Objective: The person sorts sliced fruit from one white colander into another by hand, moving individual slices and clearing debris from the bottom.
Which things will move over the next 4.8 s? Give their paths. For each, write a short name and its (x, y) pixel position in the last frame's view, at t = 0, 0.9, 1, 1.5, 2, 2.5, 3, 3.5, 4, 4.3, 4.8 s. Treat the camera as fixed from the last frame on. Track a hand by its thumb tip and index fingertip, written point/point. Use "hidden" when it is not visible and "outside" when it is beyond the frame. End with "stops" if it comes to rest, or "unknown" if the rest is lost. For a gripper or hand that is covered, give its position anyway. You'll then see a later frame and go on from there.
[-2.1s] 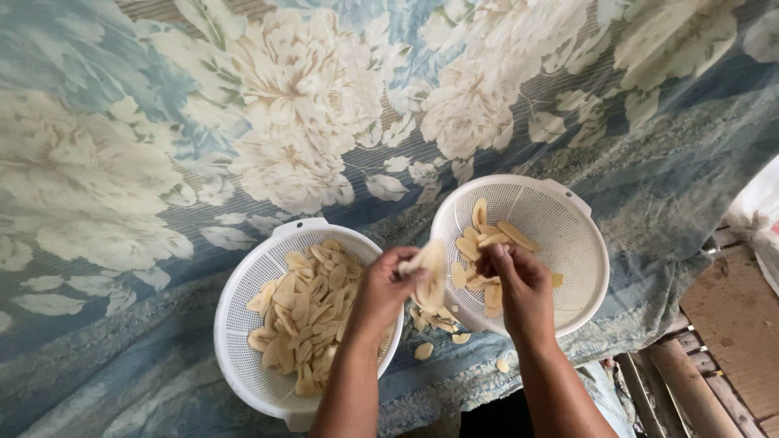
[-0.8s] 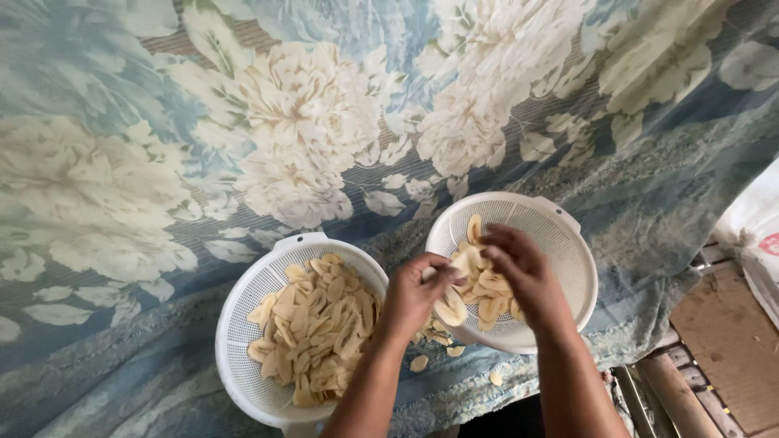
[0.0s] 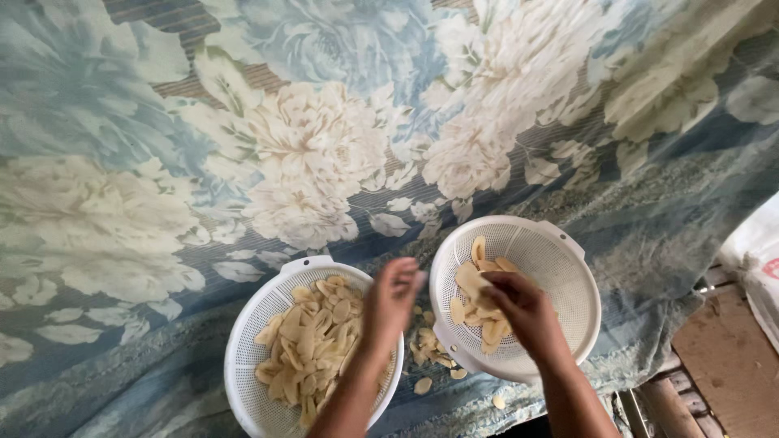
bunch of banana slices: hidden (344, 308) (346, 308) (406, 286) (437, 299) (447, 297) (442, 302) (446, 318) (441, 326) (442, 319) (451, 317)
left hand: (423, 278)/(417, 266) (356, 317)/(348, 296) (349, 318)/(347, 303) (398, 288)/(405, 272) (429, 303)/(436, 281) (440, 314)/(441, 280) (454, 320)/(455, 286) (431, 302)/(447, 294) (431, 305)/(447, 296) (434, 306)/(448, 298) (439, 316)/(446, 296)
right hand: (491, 294)/(487, 280) (492, 302)/(487, 291) (479, 305)/(474, 295) (433, 304)/(427, 283) (455, 310)/(463, 296) (506, 274)/(516, 253) (458, 306)/(458, 295) (454, 328)/(444, 313) (450, 332)/(435, 307) (453, 334)/(452, 323) (502, 279)/(514, 251)

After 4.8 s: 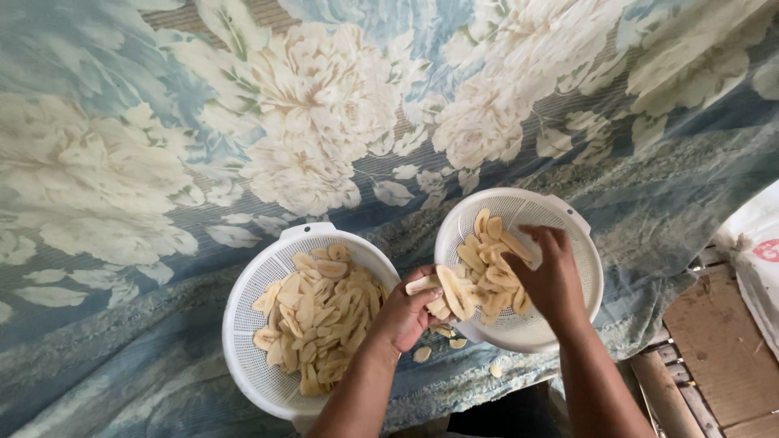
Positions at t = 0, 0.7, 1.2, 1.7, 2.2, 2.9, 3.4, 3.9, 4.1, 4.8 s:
bunch of banana slices: (449, 292) (447, 291) (453, 283) (451, 291) (445, 287) (432, 287) (446, 289) stops
left hand: (437, 291)/(445, 271) (445, 301)/(446, 270) (452, 296)/(449, 266) (454, 298)/(453, 276) (450, 293)/(450, 270) (440, 288)/(448, 275) (425, 298)/(438, 264) stops
right hand: (506, 256)/(521, 228) (513, 254)/(512, 241) (493, 268)/(486, 250) (525, 243)/(517, 236) (467, 283)/(469, 266) (452, 295)/(444, 278) (500, 263)/(496, 242) (458, 296)/(451, 279) (488, 263)/(481, 249) (463, 287)/(458, 280)

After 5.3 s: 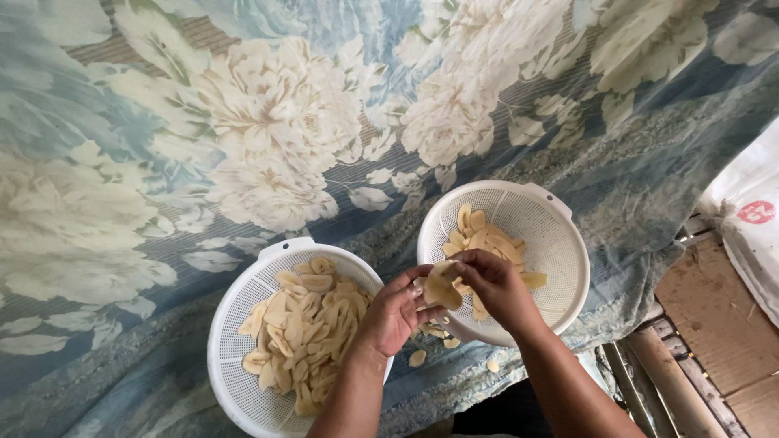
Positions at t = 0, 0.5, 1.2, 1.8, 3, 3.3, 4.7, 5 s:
bunch of banana slices: (442, 286) (440, 284) (441, 285) (443, 277) (439, 287) (442, 288) (426, 277) (442, 264)
left hand: (417, 284)/(433, 270) (424, 287)/(427, 272) (423, 284)/(427, 273) (422, 282)/(423, 265) (431, 265)/(439, 265) (434, 266)/(439, 266) (411, 258)/(406, 250) (396, 252)/(396, 249)
right hand: (457, 268)/(450, 265) (487, 271)/(476, 263) (473, 292)/(471, 287) (452, 258)/(448, 237) (448, 283)/(446, 269) (449, 289)/(452, 278) (487, 247)/(477, 233) (464, 270)/(457, 255)

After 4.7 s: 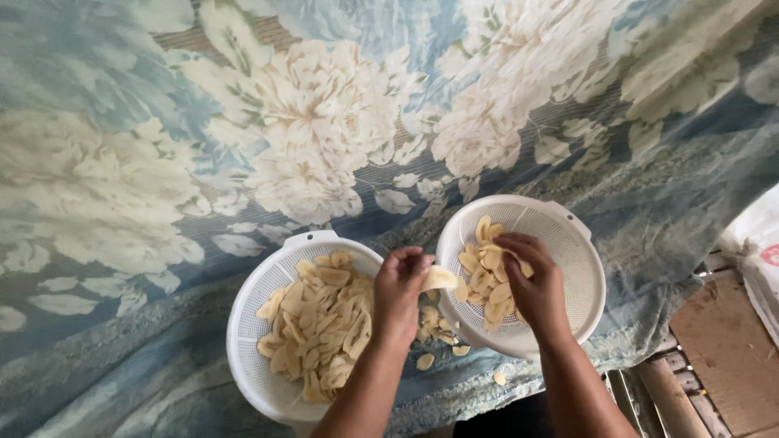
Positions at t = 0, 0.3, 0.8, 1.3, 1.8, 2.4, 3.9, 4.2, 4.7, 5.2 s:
bunch of banana slices: (439, 280) (456, 268) hidden hidden hidden hidden hidden hidden hidden hidden
bunch of banana slices: hidden hidden hidden (362, 304) (374, 300) (379, 288) (436, 301) (433, 306) (433, 276) (435, 289)
left hand: (427, 259)/(422, 252) (413, 252)/(413, 250) (362, 297)/(349, 292) (378, 309)/(358, 295) (375, 304)/(369, 296) (380, 304)/(377, 280) (430, 299)/(432, 285) (429, 300)/(431, 291) (434, 270)/(430, 263) (439, 281)/(431, 273)
right hand: (502, 256)/(493, 242) (477, 276)/(471, 261) (532, 253)/(529, 242) (514, 261)/(508, 251) (474, 277)/(469, 266) (405, 309)/(395, 293) (461, 275)/(457, 261) (472, 266)/(465, 256) (475, 253)/(473, 244) (456, 273)/(449, 256)

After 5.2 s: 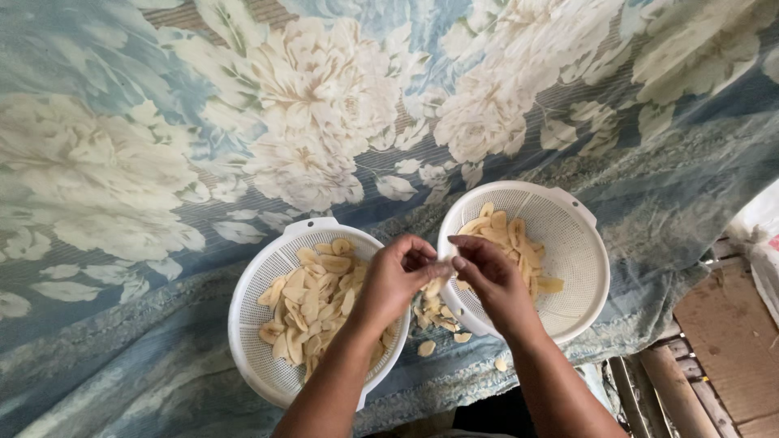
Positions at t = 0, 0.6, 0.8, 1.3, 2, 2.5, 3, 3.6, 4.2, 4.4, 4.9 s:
bunch of banana slices: hidden hidden (381, 291) (396, 275) (422, 267) (432, 267) (417, 251) (424, 257) (428, 260) (439, 258) (433, 263)
left hand: (442, 270)/(434, 261) (390, 295)/(381, 275) (382, 297)/(375, 268) (383, 270)/(391, 256) (406, 263)/(412, 246) (418, 263)/(420, 246) (408, 256)/(411, 242) (420, 261)/(419, 246) (424, 265)/(424, 249) (437, 274)/(434, 255) (430, 269)/(434, 251)
right hand: (460, 262)/(453, 245) (536, 238)/(535, 227) (512, 247)/(506, 241) (415, 291)/(412, 257) (493, 246)/(485, 242) (461, 268)/(456, 258) (456, 276)/(457, 256) (446, 286)/(440, 262) (487, 259)/(481, 242) (453, 272)/(456, 249) (491, 258)/(485, 241)

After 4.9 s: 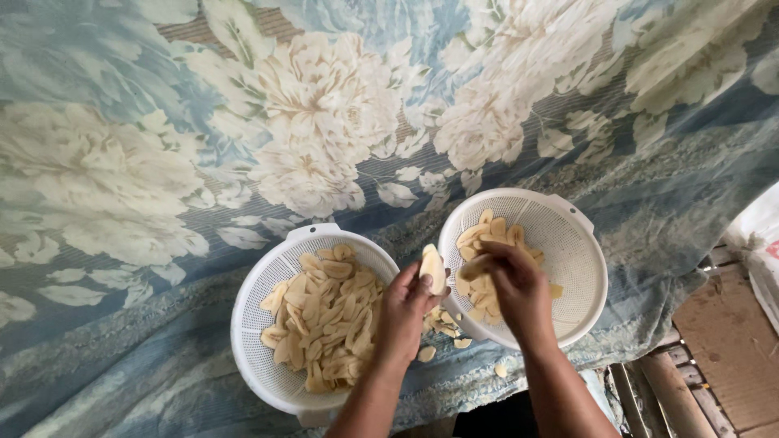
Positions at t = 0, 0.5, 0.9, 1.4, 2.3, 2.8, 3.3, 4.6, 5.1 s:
bunch of banana slices: (432, 269) (440, 261) (437, 267) (436, 267) (473, 270) hidden hidden hidden hidden
bunch of banana slices: hidden hidden hidden hidden hidden (355, 306) (361, 313) (349, 270) (373, 275)
left hand: (429, 275)/(433, 257) (450, 290)/(438, 252) (447, 294)/(435, 252) (442, 294)/(434, 250) (466, 293)/(459, 267) (363, 291)/(349, 295) (368, 335)/(360, 312) (335, 262)/(341, 248) (377, 282)/(369, 261)
right hand: (490, 264)/(484, 247) (442, 277)/(447, 256) (446, 281)/(447, 257) (494, 257)/(491, 243) (488, 268)/(486, 246) (535, 244)/(529, 241) (527, 253)/(522, 247) (438, 282)/(433, 274) (396, 296)/(396, 278)

